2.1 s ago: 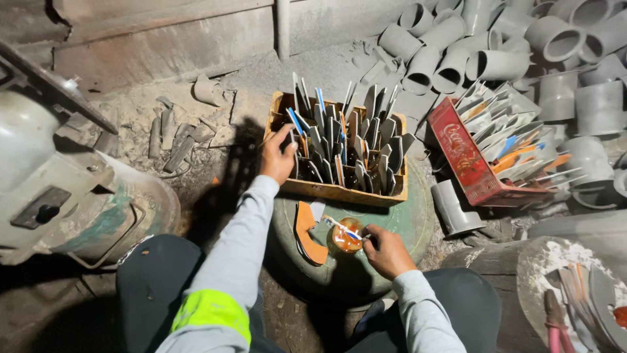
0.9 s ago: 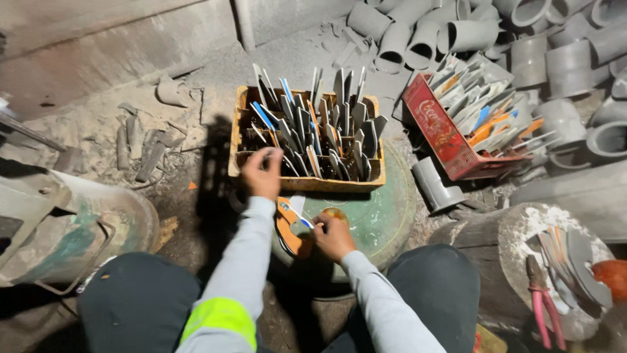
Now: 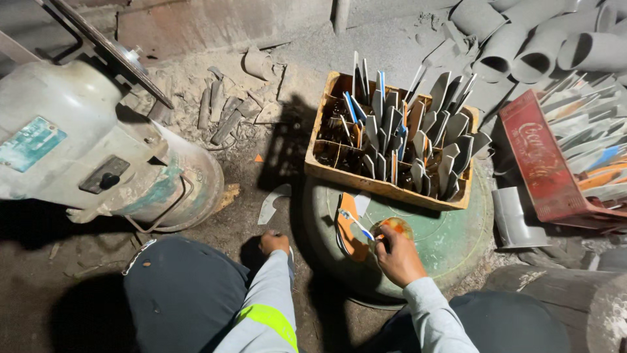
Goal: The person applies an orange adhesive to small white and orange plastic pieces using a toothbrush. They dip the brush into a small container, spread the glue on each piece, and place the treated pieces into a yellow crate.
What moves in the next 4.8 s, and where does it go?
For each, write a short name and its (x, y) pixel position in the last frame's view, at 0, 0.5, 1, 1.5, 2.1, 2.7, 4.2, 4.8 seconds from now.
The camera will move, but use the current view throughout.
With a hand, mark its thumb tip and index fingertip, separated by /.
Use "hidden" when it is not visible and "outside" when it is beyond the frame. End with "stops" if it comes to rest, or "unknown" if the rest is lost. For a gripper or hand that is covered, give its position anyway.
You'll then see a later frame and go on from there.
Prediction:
blue and white toothbrush: (362, 228) (353, 232) (352, 229) (352, 229) (353, 228) (352, 226) (385, 229) (332, 202)
flat curved grey plastic piece: (270, 200) (270, 200) (272, 190) (272, 192) (270, 195) (265, 185) (288, 196) (326, 187)
left hand: (279, 230)/(273, 227) (226, 209)/(224, 211) (275, 199)/(262, 192) (267, 203)/(259, 195) (266, 208)/(261, 204) (268, 197)/(252, 189) (285, 186)/(289, 199) (319, 175)/(326, 187)
right hand: (379, 241)/(377, 234) (378, 244)/(373, 238) (375, 238)/(372, 237) (374, 240)/(373, 237) (374, 240)/(373, 237) (375, 236)/(373, 234) (379, 251)/(377, 248) (324, 231)/(333, 188)

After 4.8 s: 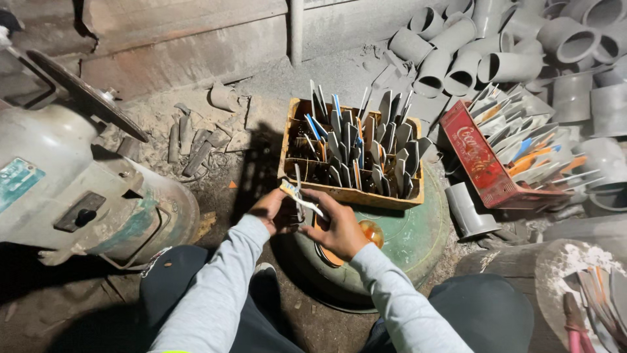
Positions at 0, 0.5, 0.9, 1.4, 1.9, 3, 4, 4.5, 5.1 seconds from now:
blue and white toothbrush: (305, 203) (320, 160) (315, 120) (235, 130) (454, 259) outside (529, 213) (544, 221) (529, 258)
flat curved grey plastic piece: (298, 192) (318, 177) (294, 166) (228, 184) (315, 221) (559, 280) (491, 234) (491, 224) (448, 231)
left hand: (291, 186)/(299, 197) (306, 169)/(318, 179) (281, 215)/(268, 178) (229, 256)/(235, 225) (311, 258)/(318, 242) (539, 298)/(539, 293) (483, 268)/(484, 249) (506, 280)/(484, 262) (478, 245)/(476, 248)
right hand: (301, 230)/(304, 190) (317, 186)/(321, 162) (304, 148)/(306, 152) (243, 163)/(245, 167) (430, 284)/(425, 256) outside (518, 229)/(502, 252) (512, 241)/(497, 235) (514, 265)/(497, 255)

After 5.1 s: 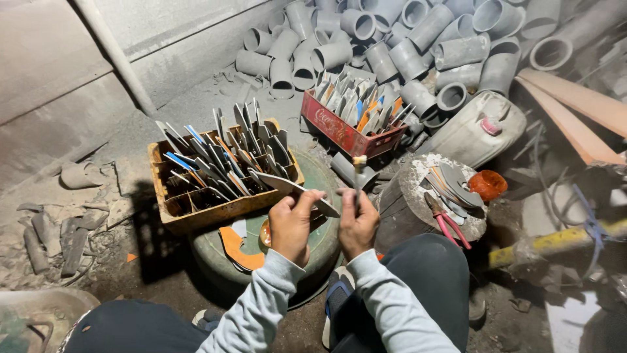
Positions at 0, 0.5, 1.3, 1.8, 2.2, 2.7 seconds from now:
blue and white toothbrush: (358, 184) (361, 185) (382, 183) (356, 185) (347, 188) (342, 190)
flat curved grey plastic piece: (294, 191) (305, 202) (190, 188) (195, 192) (178, 205) (199, 200)
left hand: (316, 191)/(319, 195) (320, 201)/(325, 204) (202, 201)/(181, 187) (207, 212)/(191, 201) (200, 214)/(178, 213) (184, 203)/(164, 206)
right hand: (349, 194)/(342, 194) (349, 199)/(340, 201) (367, 203)/(360, 199) (346, 204)/(340, 198) (336, 207)/(331, 201) (333, 208)/(329, 202)

